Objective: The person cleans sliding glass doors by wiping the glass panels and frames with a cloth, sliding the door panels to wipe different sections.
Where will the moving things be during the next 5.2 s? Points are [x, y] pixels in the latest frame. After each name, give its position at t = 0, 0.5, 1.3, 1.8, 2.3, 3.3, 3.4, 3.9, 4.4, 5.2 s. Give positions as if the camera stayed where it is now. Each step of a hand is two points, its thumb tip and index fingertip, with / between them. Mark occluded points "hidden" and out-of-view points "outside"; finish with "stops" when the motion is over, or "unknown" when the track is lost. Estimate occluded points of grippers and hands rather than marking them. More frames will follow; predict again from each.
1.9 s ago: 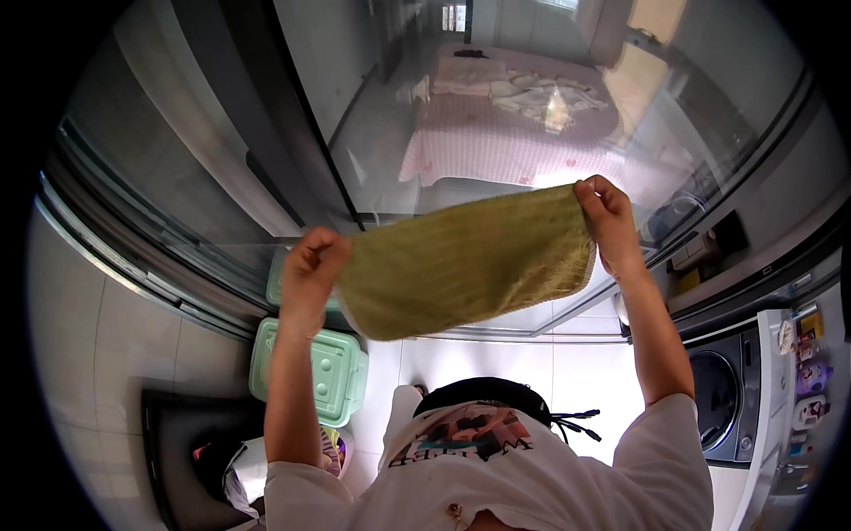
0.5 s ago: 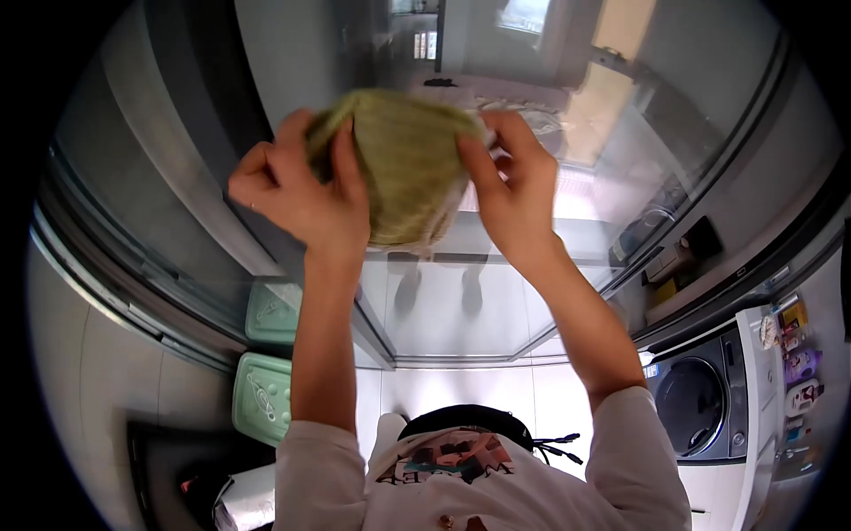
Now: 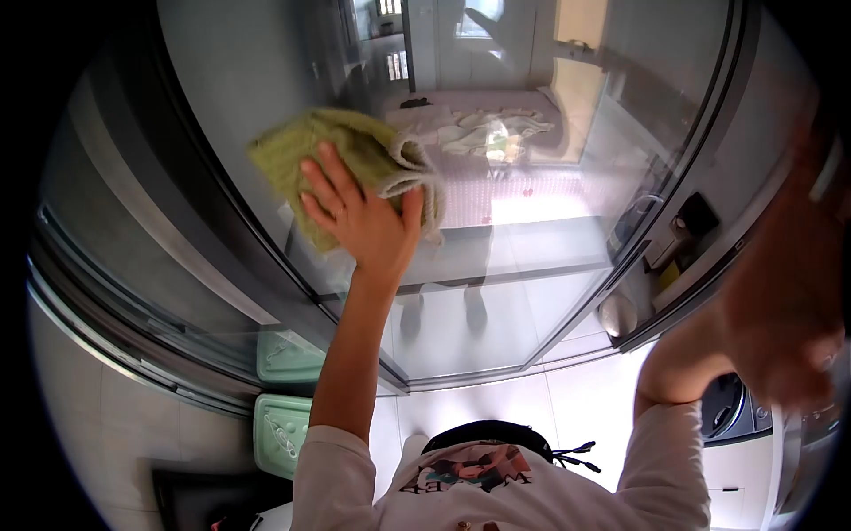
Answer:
olive green cleaning cloth: [346, 173] [398, 130] [452, 4] [713, 85] [738, 34] [717, 27] [727, 5] [691, 105] [695, 162] outside
left hand: [416, 179]/[362, 143] [469, 158]/[418, 94] [525, 33]/outside [721, 131]/[739, 96] [749, 69]/[768, 46] [728, 64]/[747, 33] unknown

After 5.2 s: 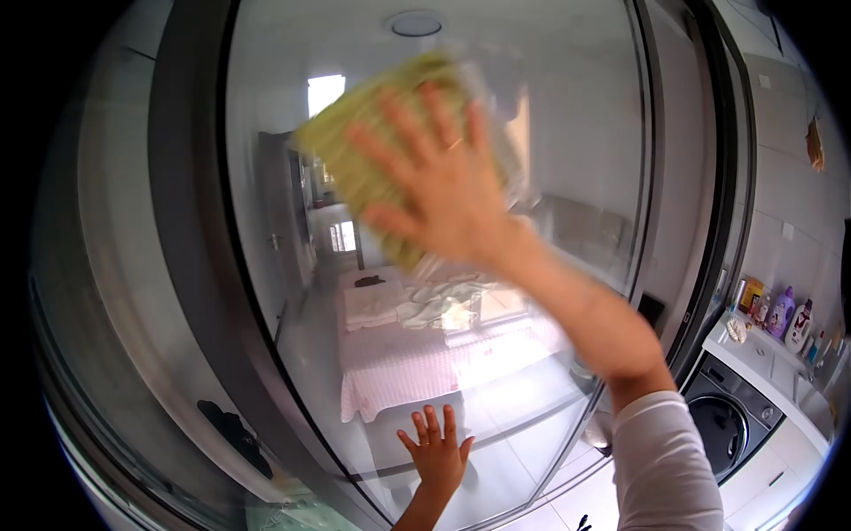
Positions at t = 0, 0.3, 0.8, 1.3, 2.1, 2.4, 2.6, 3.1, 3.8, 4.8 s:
olive green cleaning cloth: [399, 157] [526, 2] [299, 124] [411, 469] [467, 382] [514, 451] [517, 453] [582, 308] [510, 461] [542, 409]
left hand: [471, 441]/[447, 408] [476, 435]/[459, 405] [475, 447]/[455, 409] [348, 504]/[314, 486] [320, 458]/[261, 449] stops
right hand: [371, 210]/[361, 129] outside [253, 145]/[242, 80] [417, 476]/[391, 474] [425, 402]/[443, 365] [510, 449]/[525, 442] [536, 431]/[529, 425] [567, 302]/[597, 277] [528, 447]/[522, 449] [523, 424]/[524, 405]

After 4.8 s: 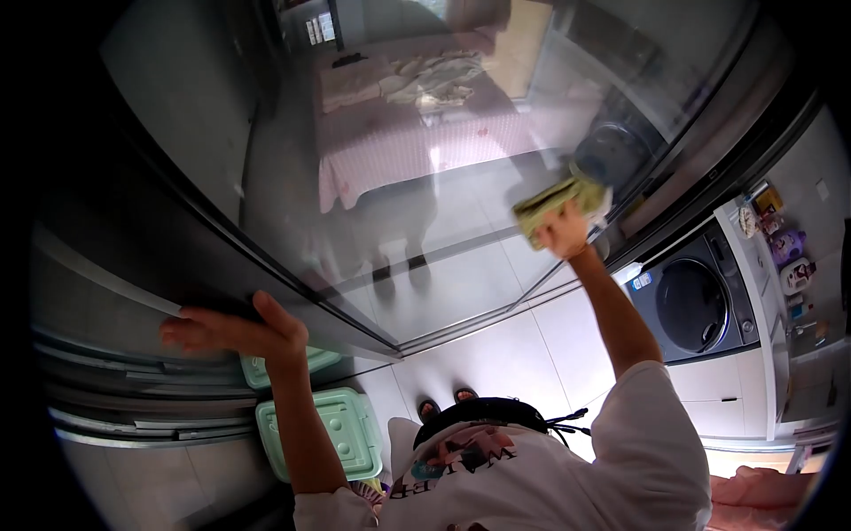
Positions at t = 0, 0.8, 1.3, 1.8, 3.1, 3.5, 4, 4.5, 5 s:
olive green cleaning cloth: [561, 208] [481, 209] [643, 125] [490, 183] hidden hidden hidden hidden [89, 378]
left hand: [257, 294]/[180, 307] [259, 292]/[180, 306] [256, 294]/[182, 311] [281, 306]/[211, 320] [248, 397]/[217, 386] [242, 406]/[210, 395] [234, 421]/[208, 414] [240, 437]/[215, 437] [248, 461]/[220, 462]
right hand: [536, 224]/[540, 198] [465, 242]/[446, 217] [622, 123]/[657, 103] [506, 203]/[469, 177] unknown

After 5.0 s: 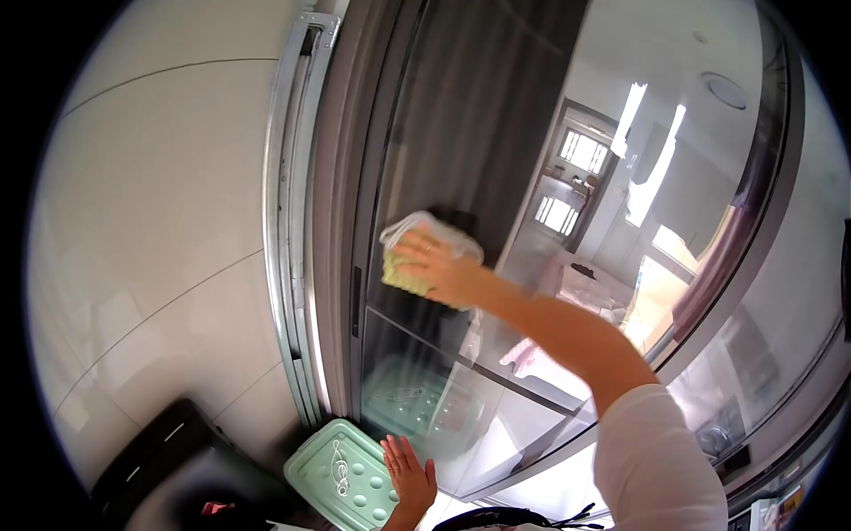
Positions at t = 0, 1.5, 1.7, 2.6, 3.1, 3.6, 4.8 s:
olive green cleaning cloth: [428, 258] [517, 239] [522, 206] [542, 296] [433, 380] [571, 345] [556, 424]
left hand: [433, 461]/[400, 438] [537, 251]/[490, 232] [558, 211]/[527, 185] [568, 308]/[549, 282] [441, 373]/[424, 366] [579, 361]/[573, 333] [554, 408]/[552, 405]
right hand: [423, 285]/[398, 256] [595, 306]/[598, 265] [710, 340]/[722, 315] [685, 352]/[708, 331] stops

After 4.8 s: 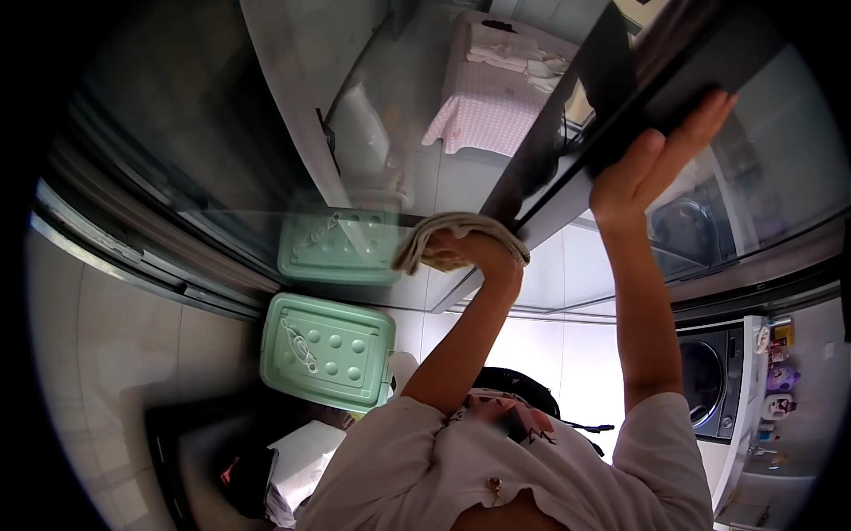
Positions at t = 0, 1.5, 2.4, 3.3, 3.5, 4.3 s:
olive green cleaning cloth: [456, 242] [273, 172] [159, 165] [353, 266] [278, 259] [292, 206]
left hand: [441, 223]/[447, 211] [329, 164]/[268, 148] [182, 157]/[152, 154] [344, 255]/[336, 264] [261, 249]/[264, 244] [309, 195]/[272, 203]
right hand: [656, 137]/[719, 94] [560, 231]/[597, 178] [531, 199]/[568, 149] [522, 189]/[557, 134] [516, 184]/[542, 131] [527, 200]/[555, 143]

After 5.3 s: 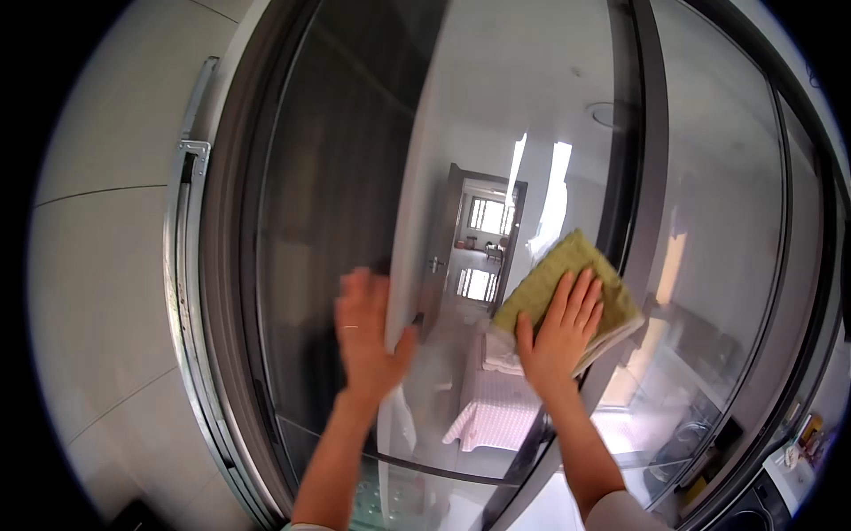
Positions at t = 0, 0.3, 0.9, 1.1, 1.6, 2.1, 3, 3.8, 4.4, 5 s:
olive green cleaning cloth: [565, 305] [442, 156] [481, 42] [548, 45] [544, 52] [613, 57] outside [295, 55] [269, 265] [495, 178]
left hand: [402, 330]/[379, 285] [231, 292]/[202, 271] [196, 272]/[179, 246] [197, 271]/[178, 245] [226, 257]/[212, 232] [227, 229]/[212, 204] [225, 233]/[213, 205] [226, 233]/[212, 208] [225, 239]/[213, 212] outside/[182, 459]
right hand: [526, 313]/[572, 273] [401, 174]/[428, 123] [453, 58]/[473, 21] [514, 47]/[539, 18] [504, 46]/[538, 19] [571, 39]/[610, 26] outside [270, 63]/[289, 31] [261, 303]/[244, 268] [441, 164]/[449, 113]

